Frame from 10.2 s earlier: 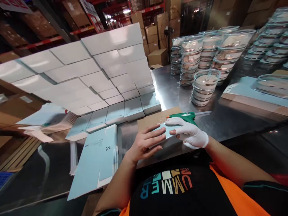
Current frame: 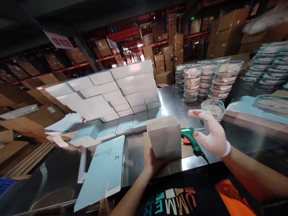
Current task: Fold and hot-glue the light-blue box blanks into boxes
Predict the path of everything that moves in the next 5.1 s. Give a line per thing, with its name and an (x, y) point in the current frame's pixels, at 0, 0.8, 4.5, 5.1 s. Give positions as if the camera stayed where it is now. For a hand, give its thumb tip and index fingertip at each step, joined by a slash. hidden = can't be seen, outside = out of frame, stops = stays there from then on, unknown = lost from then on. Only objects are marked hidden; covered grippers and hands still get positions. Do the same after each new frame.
light-blue box (second): (165, 139) (161, 147) (164, 154) (166, 146)
left hand: (167, 160)/(158, 147) (156, 151)/(150, 143) (159, 157)/(165, 147) (160, 154)/(164, 146)
right hand: (185, 131)/(185, 115) (179, 132)/(178, 125) (175, 158)/(172, 151) (174, 150)/(169, 144)

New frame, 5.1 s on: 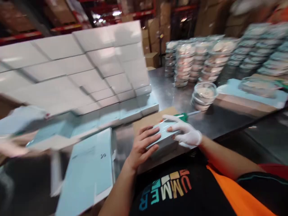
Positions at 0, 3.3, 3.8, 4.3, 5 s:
light-blue box (second): (163, 138) hidden (68, 130) stops
light-blue box (third): hidden (154, 129) (150, 144) (146, 133) (153, 124)
green hot glue gun: (181, 118) (181, 118) (181, 118) (178, 120) (174, 135)
right hand: (170, 140)/(165, 134) (178, 145)/(162, 111) (162, 126)/(160, 110) (184, 131)/(180, 127) (171, 141)/(172, 141)

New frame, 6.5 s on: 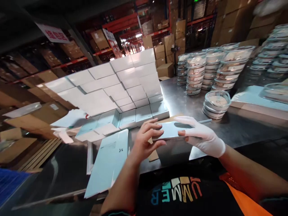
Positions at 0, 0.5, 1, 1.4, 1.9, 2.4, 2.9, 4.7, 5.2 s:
light-blue box (third): (169, 132) (145, 97) (195, 99) (169, 113) (164, 126) (167, 136) (168, 145) (164, 139) (162, 136)
green hot glue gun: hidden (194, 130) (194, 130) (194, 130) (194, 130) (194, 130) (194, 130) (195, 126) (189, 122)
lidded glass container (second): (218, 100) (219, 101) (222, 94) (226, 86) (200, 102) (167, 134) hidden hidden hidden
left hand: (168, 145)/(165, 136) (144, 118)/(126, 108) (185, 112)/(186, 108) (162, 128)/(149, 117) (156, 144)/(144, 133) (168, 151)/(157, 139) (159, 148)/(152, 140) (163, 140)/(156, 132) (156, 137)/(151, 130)
right hand: (182, 140)/(174, 135) (214, 104)/(214, 102) unknown

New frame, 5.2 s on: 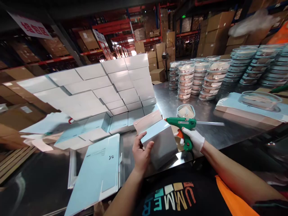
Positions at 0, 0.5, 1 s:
left hand: (152, 140)/(146, 134) (150, 140)/(148, 134) (151, 148)/(151, 140)
right hand: (180, 128)/(179, 133) (162, 127)/(158, 121) (166, 142)/(161, 138)

